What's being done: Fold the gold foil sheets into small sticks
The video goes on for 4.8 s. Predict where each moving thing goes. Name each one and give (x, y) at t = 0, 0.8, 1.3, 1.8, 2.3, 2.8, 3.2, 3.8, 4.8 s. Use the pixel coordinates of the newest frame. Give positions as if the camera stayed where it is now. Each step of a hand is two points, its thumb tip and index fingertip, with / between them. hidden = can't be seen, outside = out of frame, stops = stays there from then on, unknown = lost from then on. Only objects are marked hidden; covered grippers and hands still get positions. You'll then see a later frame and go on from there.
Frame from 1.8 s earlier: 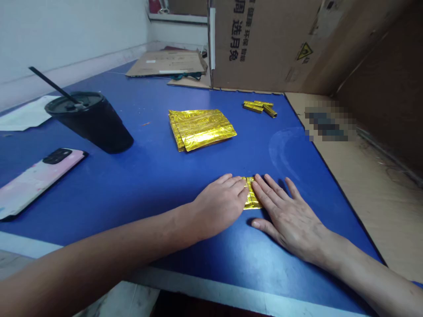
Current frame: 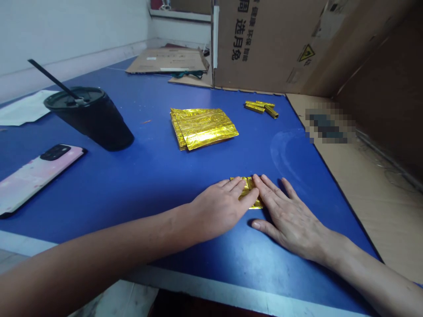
left hand: (245, 204)/(256, 188) (253, 264)/(256, 196) (254, 261)/(253, 198) (248, 265)/(261, 202) (245, 267)/(262, 201) (247, 264)/(254, 207) (248, 262)/(251, 205) (250, 269)/(252, 209) (255, 279)/(251, 211)
right hand: (252, 224)/(254, 180) (257, 223)/(252, 182) (267, 202)/(256, 181) (263, 207)/(257, 182) (261, 202)/(250, 169) (254, 205)/(243, 182) (253, 234)/(242, 186) (254, 238)/(242, 186) (240, 221)/(228, 180)

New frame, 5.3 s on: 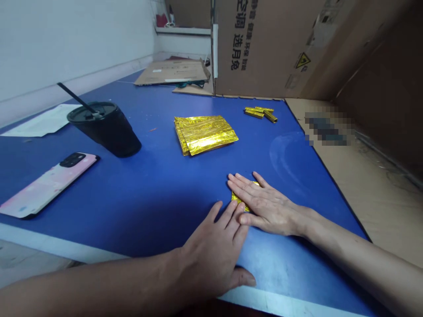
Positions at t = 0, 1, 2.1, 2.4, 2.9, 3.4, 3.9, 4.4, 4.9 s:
folded gold foil sheet: (245, 197) (244, 195) (245, 194) (247, 195) (254, 195) stops
left hand: (259, 284)/(247, 221) (260, 285)/(254, 223) (259, 283)/(259, 225) (254, 262)/(256, 211) (276, 263)/(257, 189) (265, 262)/(250, 193) (264, 262)/(251, 193) (266, 248)/(255, 184) (245, 252)/(240, 192)
right hand: (239, 222)/(228, 184) (240, 220)/(232, 176) (246, 217)/(234, 180) (253, 209)/(245, 177) (255, 217)/(253, 179) (256, 213)/(254, 174) (249, 218)/(246, 182) (252, 218)/(250, 181) (252, 217)/(250, 180)

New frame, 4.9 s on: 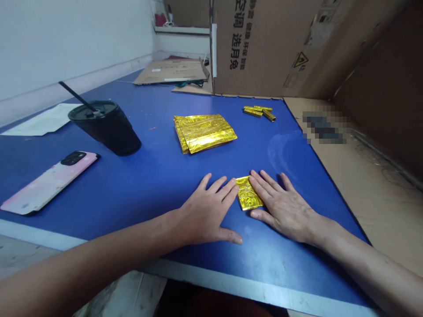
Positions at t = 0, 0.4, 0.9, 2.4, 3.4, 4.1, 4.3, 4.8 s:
left hand: (244, 246)/(238, 190) (248, 252)/(245, 195) (251, 253)/(246, 196) (277, 273)/(261, 202) (285, 263)/(264, 205) (283, 267)/(266, 209) stops
right hand: (250, 214)/(249, 178) (256, 217)/(247, 178) (241, 233)/(235, 185) (249, 208)/(238, 185) (259, 194)/(242, 183) (246, 184)/(243, 162) unknown

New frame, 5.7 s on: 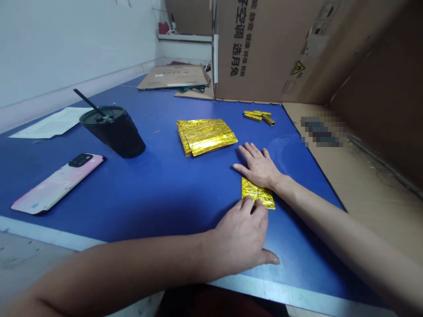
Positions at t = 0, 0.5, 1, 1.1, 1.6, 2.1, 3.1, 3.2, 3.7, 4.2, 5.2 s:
left hand: (283, 260)/(266, 211) (281, 262)/(265, 209) (273, 264)/(264, 208) (272, 268)/(262, 210) (261, 264)/(256, 212) (256, 228)/(253, 192) (273, 205)/(274, 182) (272, 208)/(273, 183) (270, 220)/(273, 183) (269, 224)/(273, 186) (256, 212)/(251, 191)
right hand: (234, 165)/(239, 147) (272, 196)/(257, 187) (268, 206)/(253, 186) (263, 212)/(248, 189) (260, 228)/(248, 190) (260, 231)/(249, 189) (258, 233)/(246, 193) (259, 234)/(247, 194) (262, 257)/(253, 205) (272, 273)/(258, 213) (276, 202)/(264, 197)

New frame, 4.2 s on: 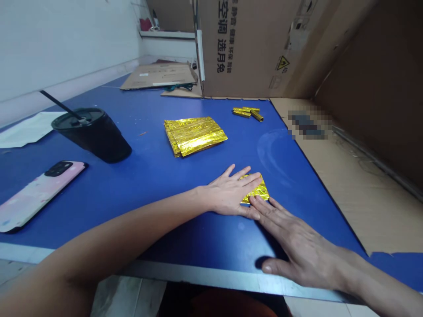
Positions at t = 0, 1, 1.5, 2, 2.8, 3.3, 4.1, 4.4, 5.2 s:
left hand: (261, 219)/(264, 181) (248, 208)/(242, 188) (244, 202)/(243, 201) (243, 209)/(240, 203) (243, 211)/(245, 194) (249, 201)/(252, 181) (249, 206)/(253, 183) (250, 208)/(254, 180) (241, 230)/(245, 186)
right hand: (265, 268)/(250, 209) (267, 197)/(255, 193) (264, 201)/(253, 198) (261, 214)/(248, 200) (260, 212)/(250, 204) (261, 214)/(248, 202) (260, 228)/(248, 198) (260, 227)/(248, 197) (260, 239)/(249, 198)

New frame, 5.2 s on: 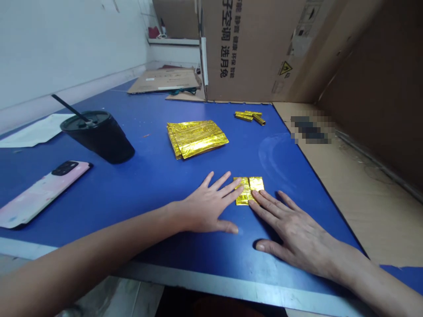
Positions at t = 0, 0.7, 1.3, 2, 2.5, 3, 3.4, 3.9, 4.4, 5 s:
left hand: (239, 235)/(245, 190) (259, 230)/(261, 188) (256, 231)/(260, 191) unknown
right hand: (260, 245)/(249, 202) (259, 245)/(250, 201) (265, 251)/(254, 209) (266, 199)/(256, 182) (263, 203)/(257, 179) (261, 199)/(249, 183) (255, 209)/(246, 185) unknown

